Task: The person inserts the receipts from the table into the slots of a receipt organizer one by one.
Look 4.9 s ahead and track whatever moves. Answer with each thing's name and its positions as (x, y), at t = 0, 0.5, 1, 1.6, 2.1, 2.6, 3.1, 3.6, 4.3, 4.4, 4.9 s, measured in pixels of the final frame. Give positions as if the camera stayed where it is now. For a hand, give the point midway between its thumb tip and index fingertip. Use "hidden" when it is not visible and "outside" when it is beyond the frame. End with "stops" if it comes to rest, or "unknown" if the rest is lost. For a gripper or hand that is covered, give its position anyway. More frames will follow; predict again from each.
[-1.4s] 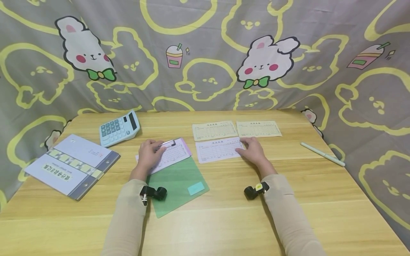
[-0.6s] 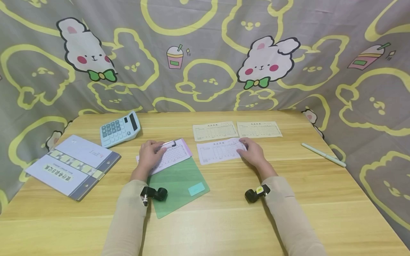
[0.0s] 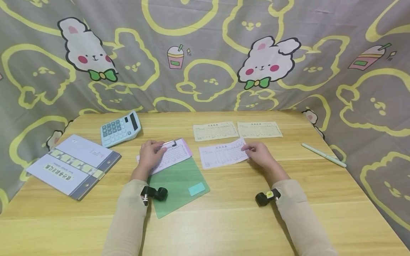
white paper receipt: (224, 154) (221, 147) (198, 156) (181, 160) (173, 163) (167, 162) stops
right hand: (245, 151) (244, 146) (220, 150) (202, 154) (193, 158) (187, 157) (186, 157) stops

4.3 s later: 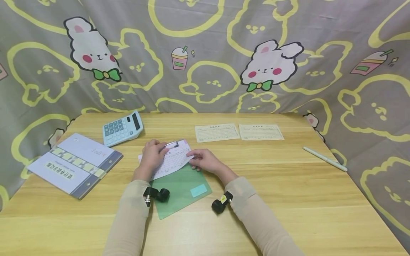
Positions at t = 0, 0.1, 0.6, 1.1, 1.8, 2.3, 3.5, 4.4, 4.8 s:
right hand: (187, 160) (187, 159) (186, 160) (184, 159) (184, 159) (184, 159) (189, 157) (253, 127) (269, 123)

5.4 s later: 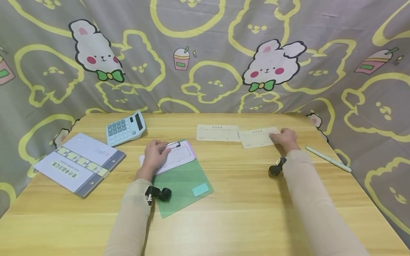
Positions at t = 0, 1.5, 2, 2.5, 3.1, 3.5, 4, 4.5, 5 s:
pale yellow paper receipt: (261, 137) (261, 140) (262, 139) (266, 139) (273, 133) (268, 126) (247, 123) (216, 141) (195, 161)
right hand: (279, 132) (279, 136) (280, 135) (290, 131) (302, 116) (295, 119) (269, 122) (238, 139) (215, 153)

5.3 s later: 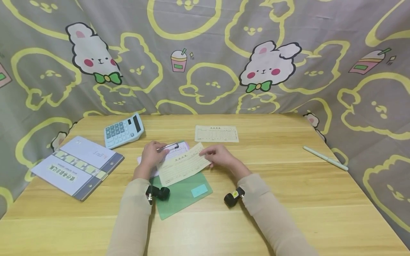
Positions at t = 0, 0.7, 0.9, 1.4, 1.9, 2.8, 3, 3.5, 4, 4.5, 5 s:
pale yellow paper receipt: (183, 166) (171, 167) (170, 166) (168, 164) (169, 164) (168, 163) (167, 163) (167, 162) (167, 161) stops
right hand: (203, 157) (189, 159) (187, 159) (186, 157) (185, 162) (185, 157) (184, 155) (185, 151) stops

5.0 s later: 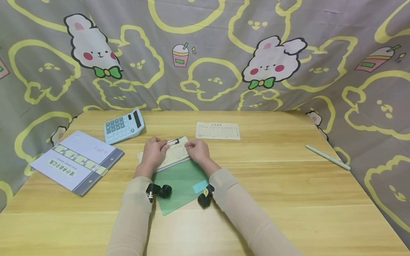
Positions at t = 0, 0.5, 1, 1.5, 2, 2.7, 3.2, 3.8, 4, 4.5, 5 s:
cream paper receipt: (218, 131) (218, 131) (218, 131) (219, 131) (220, 131) (221, 132) (223, 139) (221, 134) (214, 136) (196, 151) (186, 158)
right hand: (186, 148) (186, 147) (210, 130) (236, 126) (237, 132) (236, 132) (241, 134) (240, 133) (235, 135) (216, 146) (206, 151)

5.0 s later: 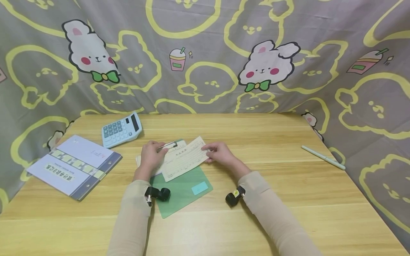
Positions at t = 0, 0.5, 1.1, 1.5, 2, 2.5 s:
cream paper receipt: (184, 159) (173, 163) (167, 162) (167, 161) (167, 158) (166, 157)
right hand: (204, 152) (193, 157) (187, 157) (187, 156) (186, 155) (184, 153)

